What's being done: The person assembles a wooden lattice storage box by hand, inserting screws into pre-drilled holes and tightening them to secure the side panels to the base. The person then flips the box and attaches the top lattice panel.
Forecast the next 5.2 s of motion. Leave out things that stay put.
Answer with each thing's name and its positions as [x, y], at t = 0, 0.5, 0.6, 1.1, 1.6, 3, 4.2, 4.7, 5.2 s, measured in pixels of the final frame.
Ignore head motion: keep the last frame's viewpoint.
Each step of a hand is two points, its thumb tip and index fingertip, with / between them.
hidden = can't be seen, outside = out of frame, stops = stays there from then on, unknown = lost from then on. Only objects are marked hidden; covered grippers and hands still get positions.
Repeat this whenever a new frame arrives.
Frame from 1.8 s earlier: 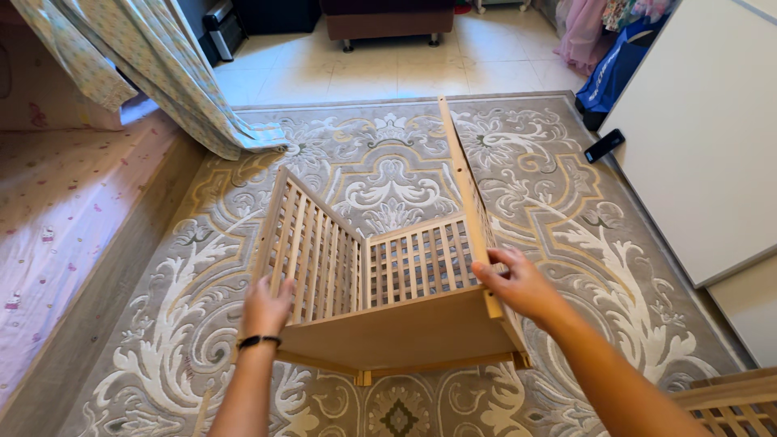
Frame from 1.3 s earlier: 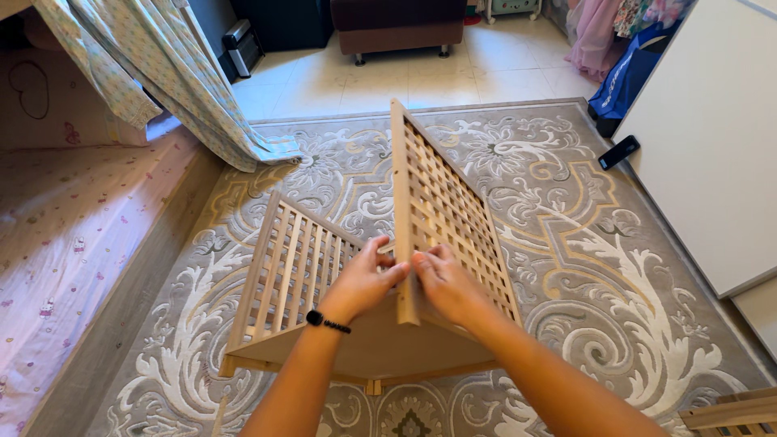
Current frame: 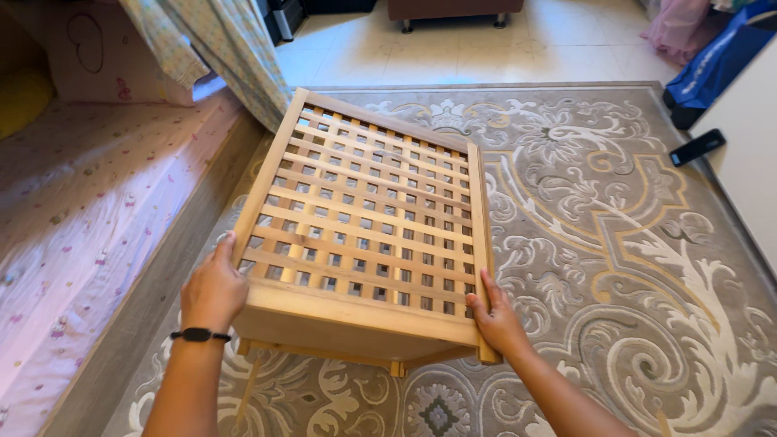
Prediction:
wooden lattice storage box: [368, 231] [321, 237] [316, 239] [319, 248] [311, 236] [350, 239] [385, 255] [360, 261] [316, 261]
left hand: [233, 267]/[229, 232] [214, 262]/[189, 246] [215, 265]/[189, 251] [334, 259]/[316, 246] [405, 268]/[384, 226] [309, 198]/[297, 190] [329, 195]/[326, 186] [277, 215]/[272, 196] [191, 248]/[155, 248]
right hand: [471, 297]/[485, 269] [426, 286]/[442, 254] [424, 286]/[441, 253] [458, 294]/[467, 273] [452, 336]/[448, 344] [432, 312]/[418, 318] [480, 314]/[476, 320] [456, 315]/[452, 317] [422, 292]/[419, 287]

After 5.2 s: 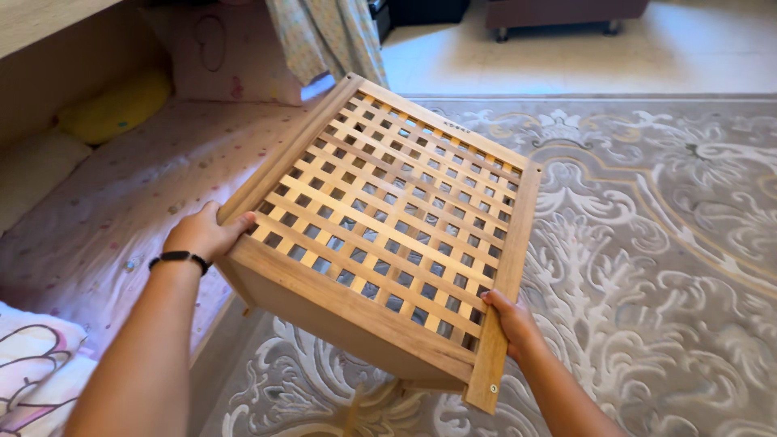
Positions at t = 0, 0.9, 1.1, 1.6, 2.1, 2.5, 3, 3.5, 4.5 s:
wooden lattice storage box: [376, 237] [362, 234] [363, 241] [391, 243] [487, 267] [543, 289] [550, 297] [541, 285] [541, 285]
left hand: [254, 217]/[222, 215] [216, 235]/[182, 252] [217, 239]/[208, 245] [234, 241]/[207, 258] [333, 274]/[308, 288] [385, 311]/[358, 316] [389, 311]/[365, 312] outside outside
right hand: [486, 295]/[482, 290] [479, 262]/[480, 248] [488, 268]/[474, 259] [535, 275]/[522, 273] [663, 307]/[636, 307] [769, 360]/[745, 354] outside/[776, 365] outside outside

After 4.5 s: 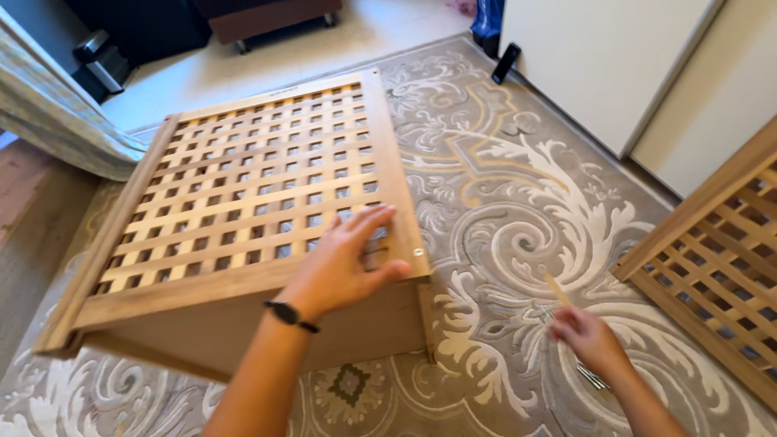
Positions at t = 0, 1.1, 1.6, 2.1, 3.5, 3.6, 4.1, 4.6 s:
metal hex key: [552, 323] [432, 231] [443, 230] [432, 221] [434, 221] [434, 221] [437, 216] [440, 212]
silver screw: [418, 251] hidden [432, 237] [428, 238] [435, 231] [434, 235] [437, 235] [441, 235]
left hand: [403, 265]/[389, 213] [427, 269]/[410, 205] [428, 269]/[410, 204] [423, 273]/[407, 211] [419, 280]/[399, 199] [418, 279]/[398, 199] [413, 283]/[400, 206] [425, 278]/[410, 199]
right hand: [556, 326]/[554, 320] [430, 235]/[440, 236] [464, 240]/[449, 229] [441, 209]/[449, 204] [434, 200]/[436, 192] [423, 199]/[428, 192] [409, 268]/[418, 258] [439, 194]/[447, 189]

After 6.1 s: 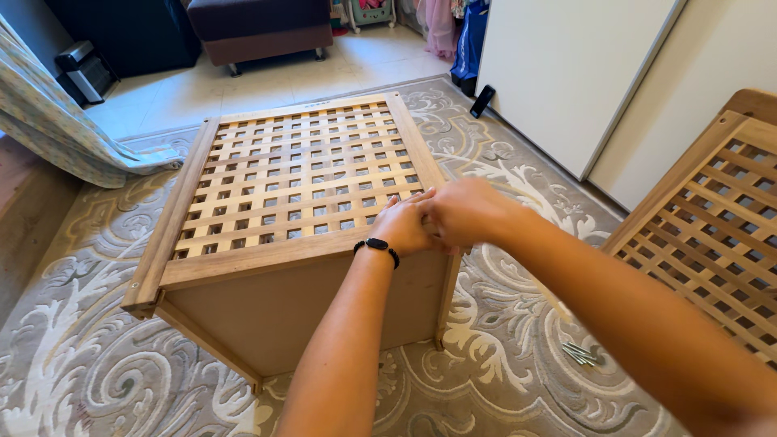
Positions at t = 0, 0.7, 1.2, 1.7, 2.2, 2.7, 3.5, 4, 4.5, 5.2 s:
metal hex key: hidden [461, 216] [474, 205] [470, 205] [468, 205] [469, 217] [468, 215] [465, 209] stops
right hand: [441, 230]/[435, 221] [450, 204]/[453, 197] [490, 191]/[498, 196] [439, 227]/[446, 225] [470, 189]/[483, 190] [493, 232]/[488, 232] [495, 229]/[488, 232] [449, 232]/[451, 220] [461, 189]/[463, 188] [461, 187]/[461, 183]

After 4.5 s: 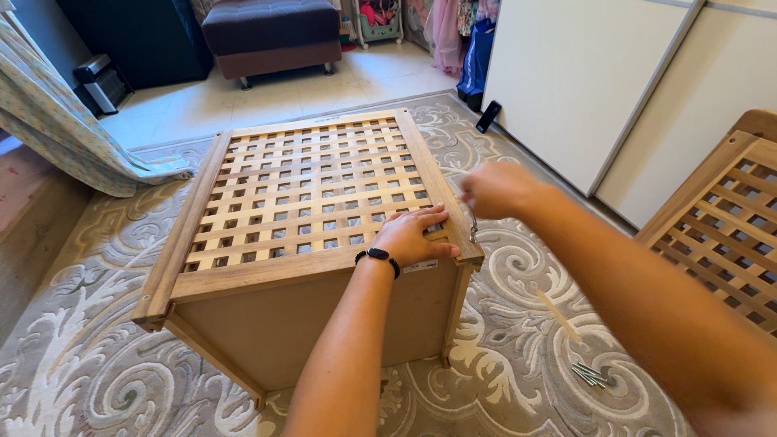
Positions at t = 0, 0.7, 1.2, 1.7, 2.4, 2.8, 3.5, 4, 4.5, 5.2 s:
metal hex key: [472, 217] [474, 221] [483, 214] [487, 223] [491, 219] [490, 206] [604, 358] [606, 383] [604, 389] [331, 248]
silver screw: [472, 234] [473, 234] [473, 230] [473, 232] [476, 230] [473, 214] [574, 310] [591, 362] hidden hidden
left hand: [456, 256]/[443, 210] [457, 255]/[444, 209] [456, 254]/[443, 210] [456, 254]/[443, 209] [456, 254]/[442, 209] [479, 234]/[474, 216] [585, 310]/[575, 309] [603, 365]/[594, 354] [597, 358]/[591, 347] [256, 230]/[250, 223]
right hand: [470, 204]/[472, 203] [470, 203]/[470, 198] [518, 204]/[510, 204] [518, 240]/[511, 235] [514, 234]/[506, 232] [503, 203]/[500, 195] [598, 328]/[579, 316] [603, 388]/[607, 399] [607, 386]/[607, 400] [341, 250]/[338, 251]

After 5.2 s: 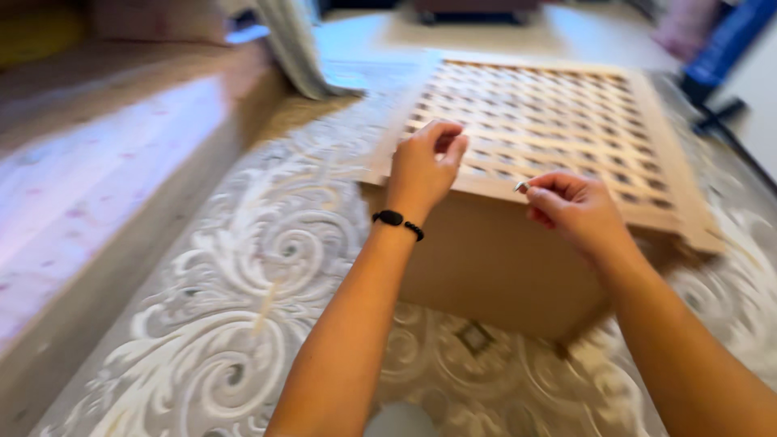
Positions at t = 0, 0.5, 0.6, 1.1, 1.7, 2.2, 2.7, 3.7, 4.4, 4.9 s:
metal hex key: [521, 186] [404, 173] [400, 172] [390, 173] [397, 175] [393, 173] [393, 170] [407, 165] [407, 158] hidden
left hand: [461, 141]/[456, 133] [407, 195]/[395, 158] [405, 194]/[399, 162] [401, 189]/[398, 162] [404, 193]/[400, 163] [401, 189]/[397, 168] [401, 189]/[397, 167] [403, 191]/[400, 159] [404, 193]/[398, 161] [409, 196]/[390, 160]
right hand: [532, 191]/[525, 191] [409, 169]/[412, 165] [408, 171]/[412, 167] [400, 181]/[406, 176] [405, 176]/[407, 174] [400, 175]/[406, 173] [406, 179]/[407, 174] [417, 166]/[417, 156] [409, 148]/[421, 148] [382, 173]/[384, 163]

